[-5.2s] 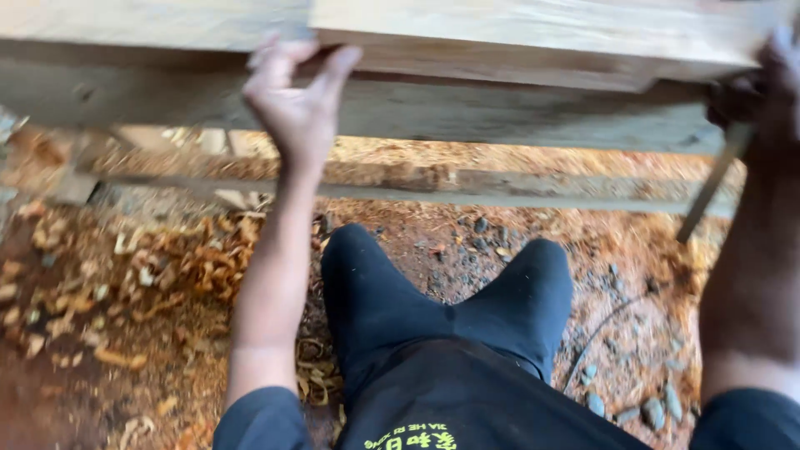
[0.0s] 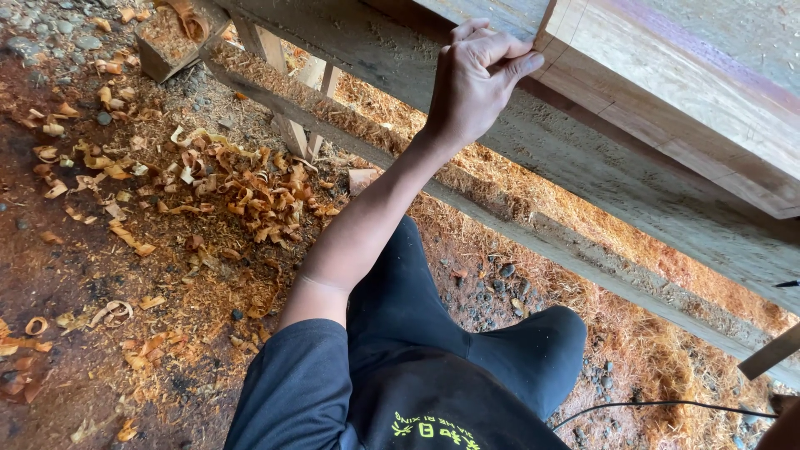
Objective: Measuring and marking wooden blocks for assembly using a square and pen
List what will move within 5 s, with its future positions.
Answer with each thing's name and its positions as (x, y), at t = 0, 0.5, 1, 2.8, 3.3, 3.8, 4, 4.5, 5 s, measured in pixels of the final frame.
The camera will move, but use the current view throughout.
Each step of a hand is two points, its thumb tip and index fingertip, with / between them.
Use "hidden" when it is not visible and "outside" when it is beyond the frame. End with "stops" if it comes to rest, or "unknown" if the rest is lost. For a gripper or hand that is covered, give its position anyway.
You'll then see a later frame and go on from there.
black metal try square: hidden hidden hidden hidden (544, 273) (536, 224) (735, 206) outside (794, 185)
light blue pen: hidden hidden hidden hidden (604, 327) (575, 287) (679, 333) (724, 350) (737, 351)
left hand: (542, 60)/(531, 67) (540, 61)/(530, 67) (548, 53)/(529, 53) (505, 16)/outside (522, 271)/(532, 214) (526, 194)/(499, 194) (738, 176)/(661, 164) outside/(783, 142) outside/(792, 143)

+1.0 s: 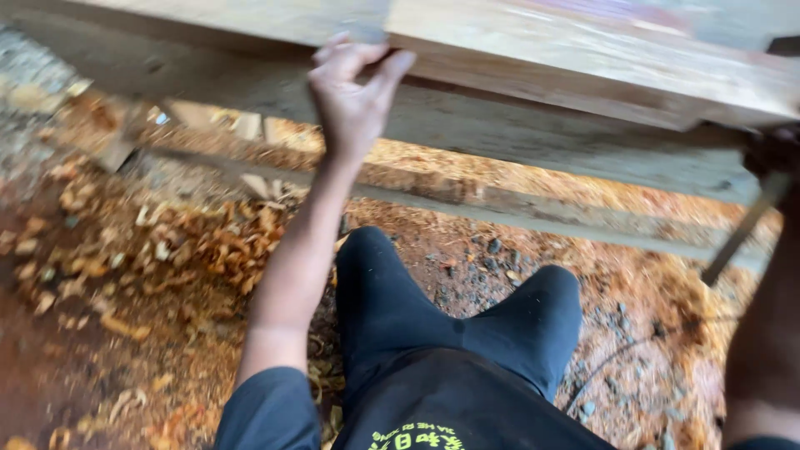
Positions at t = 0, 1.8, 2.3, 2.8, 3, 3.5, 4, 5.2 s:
black metal try square: hidden hidden (492, 252) (458, 211) (600, 148) (705, 96) (691, 98) (694, 95)
light blue pen: hidden hidden (558, 287) (522, 257) (635, 271) (691, 272) (695, 272) (666, 254)
left hand: (411, 52)/(400, 55) (352, 34)/(331, 0) (444, 263)/(446, 204) (419, 193)/(403, 198) (578, 125)/(532, 127) (709, 69)/(661, 63) (682, 63)/(672, 60) (680, 60)/(676, 58)

